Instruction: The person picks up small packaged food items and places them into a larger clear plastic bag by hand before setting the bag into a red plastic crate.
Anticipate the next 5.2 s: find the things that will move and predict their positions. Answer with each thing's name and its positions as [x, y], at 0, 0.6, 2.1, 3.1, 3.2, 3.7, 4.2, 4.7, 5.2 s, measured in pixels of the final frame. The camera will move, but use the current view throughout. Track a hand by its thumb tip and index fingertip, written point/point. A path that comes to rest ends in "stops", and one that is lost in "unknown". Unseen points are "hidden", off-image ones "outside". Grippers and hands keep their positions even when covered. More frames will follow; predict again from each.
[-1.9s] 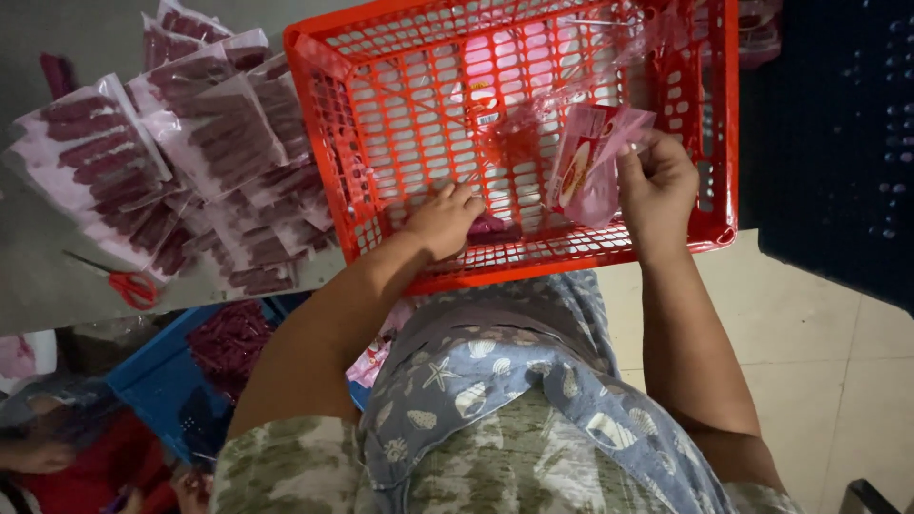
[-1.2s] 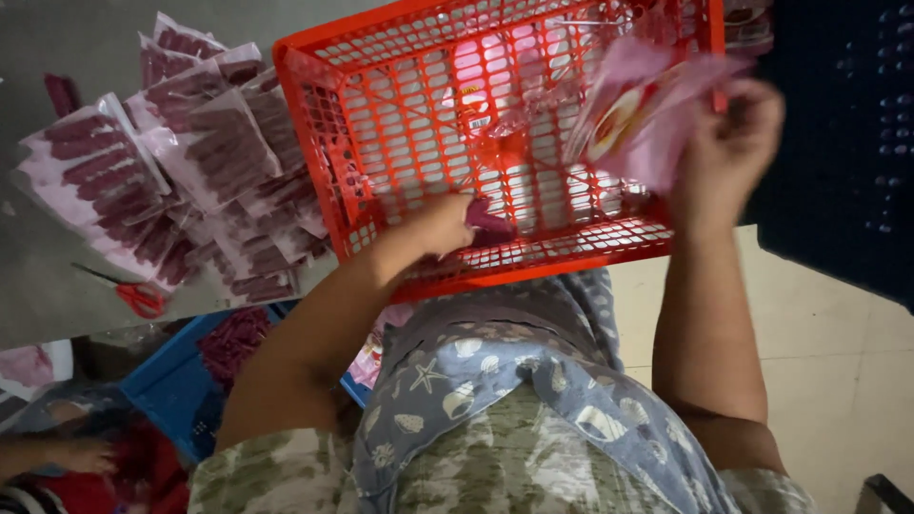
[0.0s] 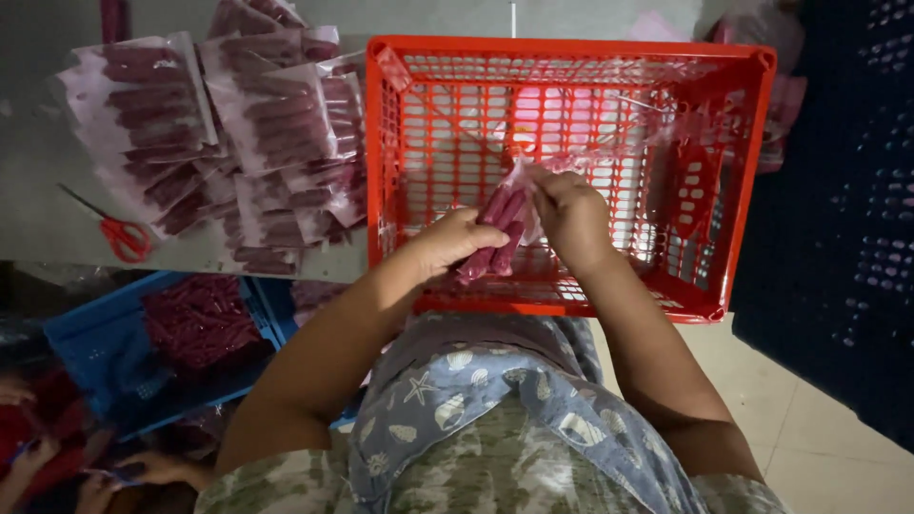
pink printed plastic pouch: [520, 203] [512, 220] [516, 188] [509, 172] [505, 178] [482, 204] [484, 185] [473, 245] [230, 137]
bunch of small red sausages: [493, 236] [481, 227] [509, 208] [510, 188] [508, 192] [485, 218] [484, 194] [465, 253] hidden
left hand: [517, 246]/[514, 236] [497, 236]/[489, 199] [491, 207]/[511, 173] [461, 192]/[461, 167] [481, 187]/[475, 158] [448, 144]/[436, 104] [466, 175]/[421, 140] [446, 215]/[453, 209] [220, 100]/[221, 125]
right hand: [528, 188]/[529, 181] [512, 186]/[510, 196] [579, 206]/[599, 110] [532, 184]/[521, 159] [532, 181]/[515, 155] [501, 205]/[488, 172] [524, 156]/[467, 150] [576, 166]/[535, 171] [745, 247]/[742, 228]

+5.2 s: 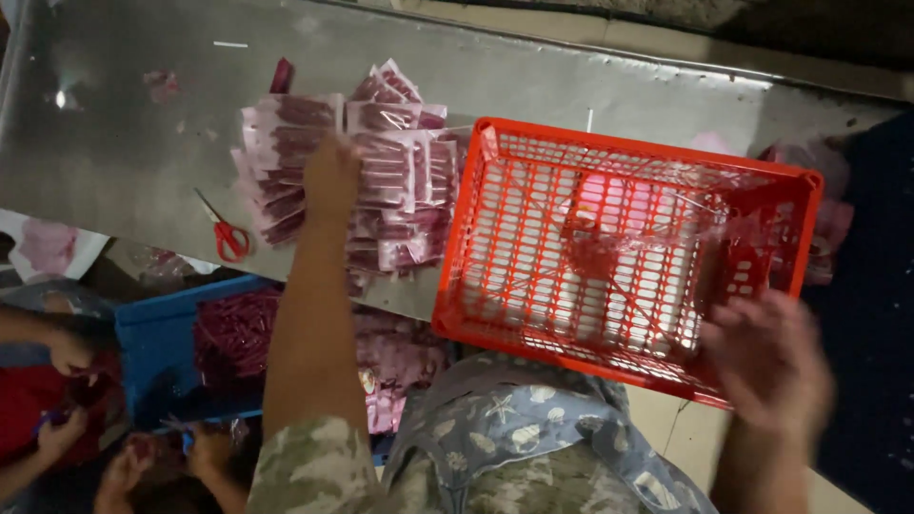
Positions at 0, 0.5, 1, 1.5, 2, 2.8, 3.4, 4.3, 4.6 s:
pink printed plastic pouch: [347, 171] [369, 159] [502, 190] [504, 152] [482, 170] stops
pink sausage packet: hidden hidden [394, 158] [394, 158] [394, 158] [390, 167] [536, 179] [506, 180] [506, 180]
left hand: [351, 143]/[344, 161] [358, 144]/[354, 152] [496, 186]/[490, 185] [495, 167]/[490, 154] [424, 140]/[415, 140] [375, 174]/[371, 185] [533, 204]/[526, 202] [398, 184]/[385, 186] [394, 180]/[389, 183]

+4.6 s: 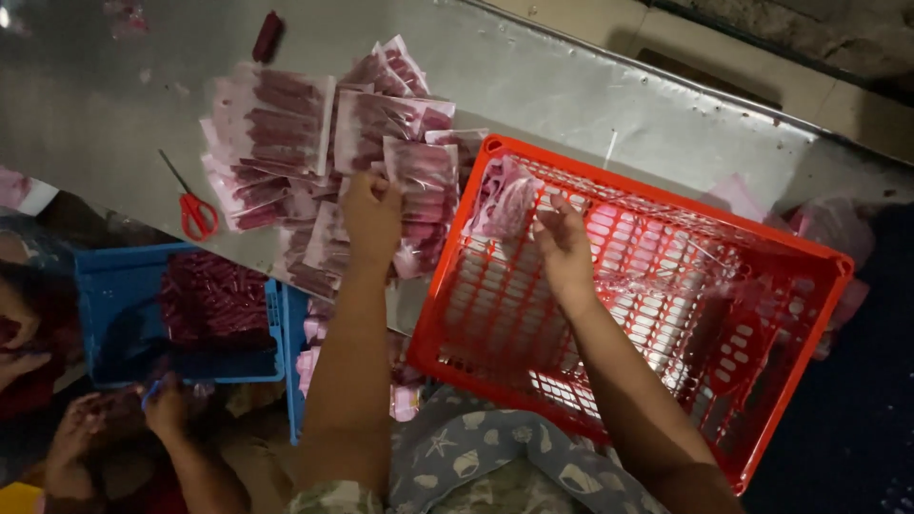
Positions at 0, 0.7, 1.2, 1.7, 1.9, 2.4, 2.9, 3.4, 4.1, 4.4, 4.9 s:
pink sausage packet: [421, 181] [485, 186] [583, 264] [547, 202] [534, 192] [531, 206] [531, 206] [531, 206] hidden hidden hidden
pink sausage packet: [374, 131] [374, 131] [374, 131] [374, 131] [374, 131] [380, 140] [389, 145] [572, 241] [549, 221] stops
left hand: [392, 188]/[385, 189] [475, 237]/[470, 229] [577, 302]/[554, 235] [540, 228]/[528, 180] [515, 241]/[514, 200] [366, 159]/[352, 178] [389, 176]/[387, 187] [584, 277]/[577, 282] [341, 220]/[331, 218] [361, 198]/[356, 206] [354, 203]/[353, 204]
right hand: [537, 226]/[556, 196] [496, 165]/[443, 165] [622, 246]/[588, 243] [549, 214]/[572, 188] [524, 221]/[544, 189] [572, 232]/[583, 213] [591, 220]/[591, 207] [595, 260]/[624, 233] [563, 246]/[586, 217] [540, 257]/[556, 231] [472, 276]/[476, 238]

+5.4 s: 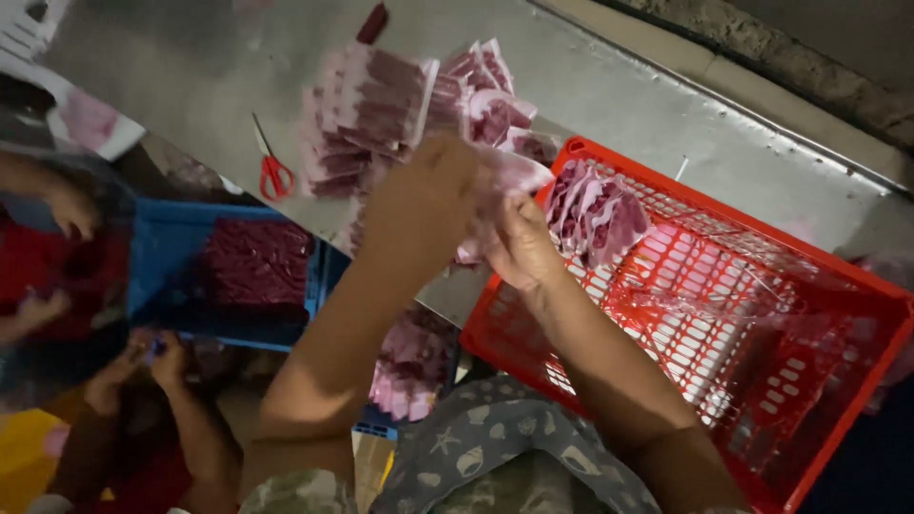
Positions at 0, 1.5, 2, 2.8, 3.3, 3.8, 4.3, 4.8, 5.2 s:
pink sausage packet: [503, 186] [655, 257] [626, 251] [654, 320] [655, 232] [646, 237] stops
pink sausage packet: hidden [486, 220] [518, 193] [649, 311] [642, 226] [625, 228] stops
pink sausage packet: hidden hidden hidden [478, 218] [478, 218] [478, 218] [475, 213] [478, 210] [550, 194]
left hand: [487, 172]/[473, 164] [475, 215]/[467, 217] [473, 177]/[463, 196] [665, 327]/[646, 272] [643, 256]/[641, 207] [441, 227]/[428, 212] [473, 216]/[450, 220] [462, 204]/[455, 209] [520, 194]/[509, 200]
right hand: [501, 199]/[488, 179] [725, 253]/[676, 225] [733, 268]/[647, 220] [658, 297]/[648, 292] [635, 239]/[658, 217] [643, 252]/[676, 229] [643, 262]/[659, 246] [610, 271]/[626, 249] [677, 295]/[697, 277]

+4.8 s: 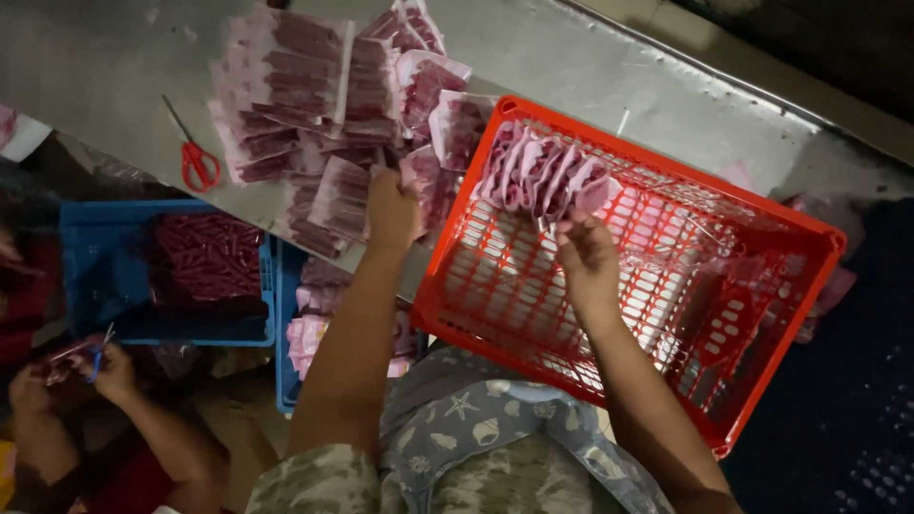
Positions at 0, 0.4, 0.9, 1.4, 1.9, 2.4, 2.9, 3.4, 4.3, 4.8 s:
pink sausage packet: [424, 186] [483, 166] [616, 206] [600, 205] stops
pink sausage packet: hidden hidden [394, 206] [394, 206] [394, 206] [387, 196] [379, 210] [387, 218] [510, 232] [656, 285]
pink sausage packet: [343, 197] [343, 197] [343, 197] [343, 197] [343, 197] [343, 197] [360, 202] [373, 211] [489, 243] [640, 289]
left hand: [408, 181]/[402, 186] [454, 169]/[444, 175] [590, 204]/[590, 187] [482, 196]/[475, 183] [362, 218]/[359, 217] [376, 211]/[373, 216] [331, 205]/[324, 219] [346, 212]/[341, 217] [497, 256]/[466, 208] [664, 293]/[637, 251]
right hand: [559, 237]/[573, 214] [625, 256]/[644, 235] [609, 233]/[642, 197] [599, 217]/[641, 189] [597, 243]/[607, 229] [552, 255]/[559, 236] [542, 261]/[549, 243] [524, 278]/[528, 258] [539, 228]/[510, 214] [672, 263]/[643, 247]

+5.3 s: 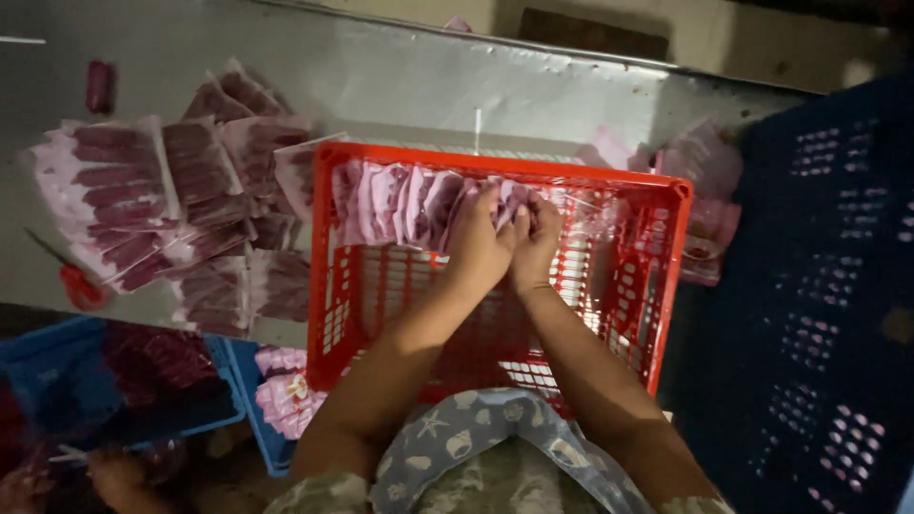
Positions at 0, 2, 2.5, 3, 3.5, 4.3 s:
pink sausage packet: [280, 284] [333, 308] [398, 287] [321, 278] [325, 299] [394, 313]
pink sausage packet: [211, 296] [211, 296] [236, 289] [149, 319] [340, 307] [390, 319]
left hand: [509, 220]/[500, 192] [177, 311]/[158, 304] [193, 281]/[190, 285] [74, 345]/[93, 341] [202, 287]/[189, 283] [181, 314]/[176, 317]
right hand: [526, 207]/[532, 193] [345, 276]/[320, 277] [428, 267]/[399, 262] [381, 278]/[337, 244] [334, 296]/[332, 300] [414, 304]/[389, 311]

